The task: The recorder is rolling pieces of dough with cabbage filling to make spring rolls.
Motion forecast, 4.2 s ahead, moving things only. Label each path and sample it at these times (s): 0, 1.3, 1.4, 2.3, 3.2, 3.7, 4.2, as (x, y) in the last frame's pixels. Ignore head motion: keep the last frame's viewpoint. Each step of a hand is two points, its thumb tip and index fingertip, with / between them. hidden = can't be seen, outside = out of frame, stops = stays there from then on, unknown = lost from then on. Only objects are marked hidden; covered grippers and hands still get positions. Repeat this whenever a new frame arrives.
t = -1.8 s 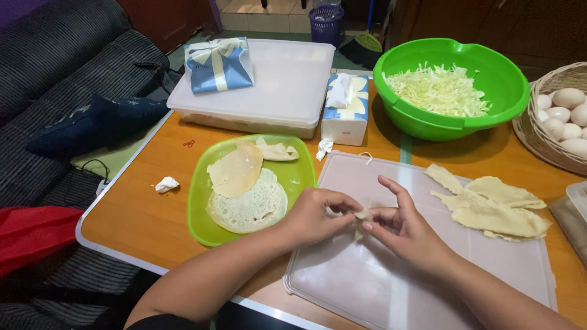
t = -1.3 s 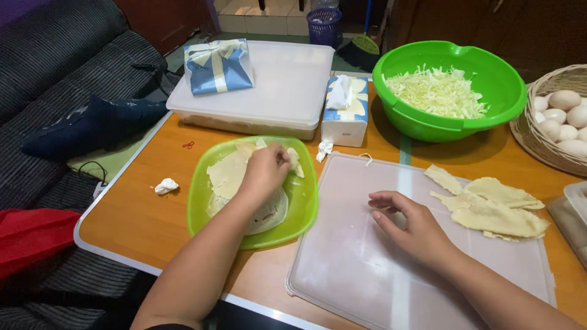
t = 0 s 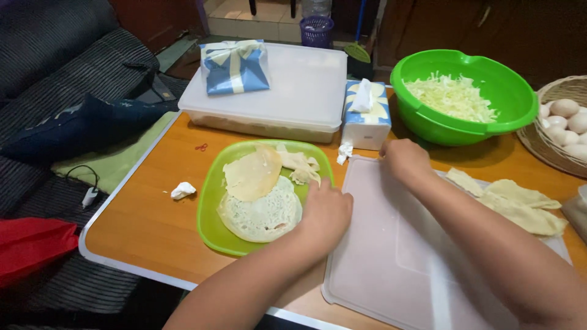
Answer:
long folded dough wrapper piece: (523, 195) (508, 202) (500, 205) (501, 194) (445, 241) (424, 240) (409, 252)
ragged dough wrapper piece: (526, 218) (500, 216) (488, 214) (527, 219) (505, 206) (505, 208) (512, 211)
left hand: (340, 209)/(338, 206) (384, 249)/(390, 243) (385, 245)/(392, 241) (400, 242)/(413, 233) (406, 249)/(417, 234) (402, 219)/(409, 229) (390, 219)/(392, 220)
right hand: (391, 156)/(385, 154) (513, 211)/(502, 184) (498, 229)/(493, 192) (519, 204)/(512, 196) (518, 198)/(527, 178) (519, 194)/(519, 183) (526, 199)/(529, 197)

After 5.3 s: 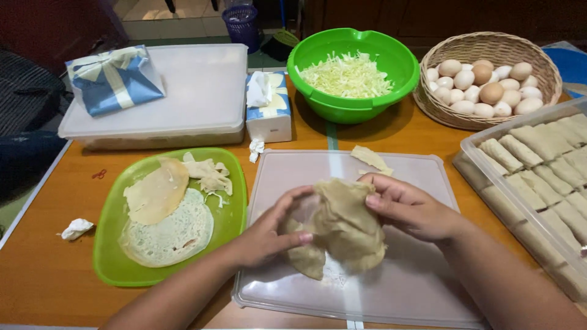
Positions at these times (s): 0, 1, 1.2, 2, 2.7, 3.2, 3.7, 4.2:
ragged dough wrapper piece: (349, 225) (324, 229) (326, 231) (287, 221) (296, 234) (282, 215) (185, 155) (220, 185)
left hand: (310, 238)/(313, 191) (283, 238)/(310, 202) (310, 244)/(319, 223) (279, 205)/(286, 198) (298, 232)/(300, 226) (281, 201)/(286, 193) (184, 146)/(179, 137) (214, 164)/(220, 153)
right hand: (370, 198)/(351, 196) (352, 217)/(340, 223) (343, 222)/(325, 218) (365, 177)/(369, 157) (378, 164)/(378, 155) (365, 170)/(366, 149) (362, 175)/(360, 164) (367, 173)/(362, 164)

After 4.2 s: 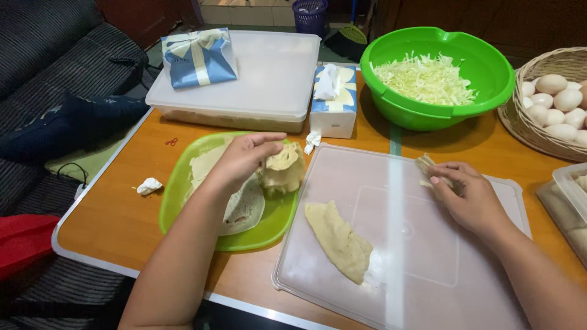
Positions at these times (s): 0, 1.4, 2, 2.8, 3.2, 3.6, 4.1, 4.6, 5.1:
long folded dough wrapper piece: (338, 240) (338, 240) (338, 240) (333, 250) (336, 247) (332, 246) (273, 212) (275, 201) (273, 195)
short oblong dough strip: (427, 166) (377, 226) (339, 206) (330, 230) (332, 227) (323, 230) hidden hidden hidden
small triangular dough scrap: (426, 183) (426, 183) (426, 186) (348, 247) (351, 238) hidden hidden hidden hidden
left hand: (280, 147)/(286, 137) (371, 235)/(376, 199) (337, 202)/(343, 195) (338, 220)/(343, 213) (327, 225)/(345, 205) (313, 227)/(320, 217) (264, 208)/(273, 198) (271, 184)/(271, 178) (216, 148)/(211, 145)
right hand: (436, 183)/(431, 172) (404, 226)/(389, 209) (432, 199)/(432, 185) (351, 253)/(342, 242) (344, 246)/(354, 212) (342, 244)/(353, 235) (291, 200)/(289, 194) (292, 176)/(293, 176) (333, 153)/(341, 152)

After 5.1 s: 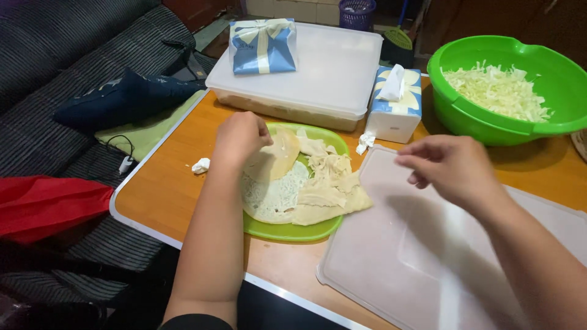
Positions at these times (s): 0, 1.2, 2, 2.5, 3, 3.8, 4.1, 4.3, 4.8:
crumpled white tissue: (366, 142) (439, 145) (473, 149) (473, 148) (475, 149) (463, 151) (464, 145) stops
left hand: (269, 142)/(264, 138) (425, 138)/(421, 135) (461, 151)/(474, 143) (464, 150)/(463, 136) (461, 145)/(471, 138) (478, 159)/(477, 148) (463, 146)/(475, 138) (458, 151)/(465, 162) (464, 156)/(449, 159)
right hand: (396, 161)/(401, 161) (494, 163)/(481, 145) (480, 151)/(479, 141) (480, 155)/(484, 134) (483, 151)/(484, 146) (483, 164)/(476, 144) (489, 160)/(499, 129) (467, 167)/(482, 132) (474, 161)/(475, 151)

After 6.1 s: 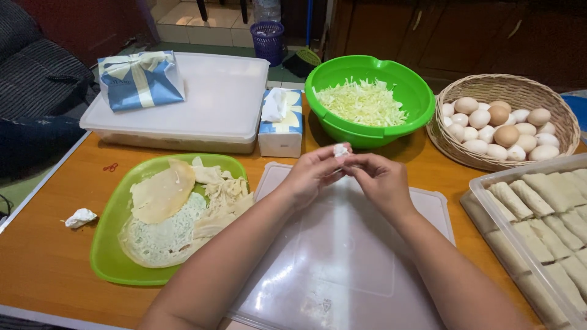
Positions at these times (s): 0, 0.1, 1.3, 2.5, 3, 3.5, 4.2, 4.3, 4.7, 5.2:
crumpled white tissue: (341, 152) (338, 156) (333, 169) (341, 170) (345, 170) (340, 165) (342, 172) (342, 172) (340, 169) (346, 171)
left hand: (337, 156)/(345, 143) (338, 157)/(346, 149) (296, 117)/(340, 167) (333, 162)/(329, 161) (342, 170)/(351, 157) (338, 158)/(344, 153) (346, 164)/(347, 154) (344, 161)/(349, 157) (345, 163)/(347, 153) (333, 171)/(343, 163)
right hand: (349, 167)/(347, 160) (350, 168)/(350, 160) (351, 178)/(336, 168) (348, 176)/(345, 170) (356, 167)/(357, 158) (353, 168)/(350, 162) (353, 169)/(350, 171) (353, 169)/(352, 171) (348, 172)/(336, 174) (348, 178)/(342, 174)

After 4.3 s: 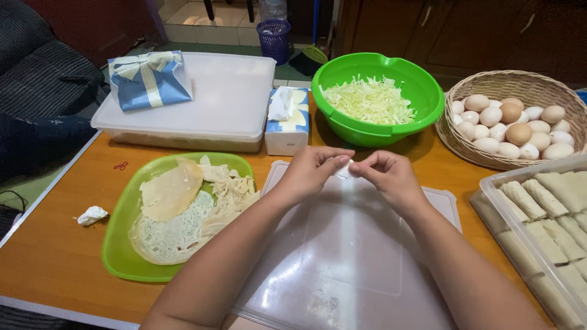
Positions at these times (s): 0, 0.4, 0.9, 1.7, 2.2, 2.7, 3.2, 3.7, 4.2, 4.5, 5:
crumpled white tissue: (346, 170) (344, 167) (350, 168) (358, 154) (350, 166) (342, 171) (354, 167) (350, 170) (350, 153) (345, 154) (356, 158)
left hand: (348, 158)/(353, 154) (348, 161)/(351, 150) (337, 169)/(347, 161) (339, 160)/(338, 164) (340, 164)/(339, 159) (350, 181)/(351, 162) (344, 161)/(344, 160) (334, 152)/(333, 163) (321, 137)/(332, 138) (346, 155)/(349, 154) (338, 155)/(341, 148)
right hand: (357, 167)/(357, 169) (352, 170)/(339, 172) (352, 176)/(346, 172) (368, 157)/(358, 156) (366, 164)/(368, 165) (359, 169)/(358, 165) (353, 173)/(350, 165) (361, 172)/(352, 165) (379, 145)/(365, 148) (364, 157)/(358, 155) (382, 145)/(368, 145)

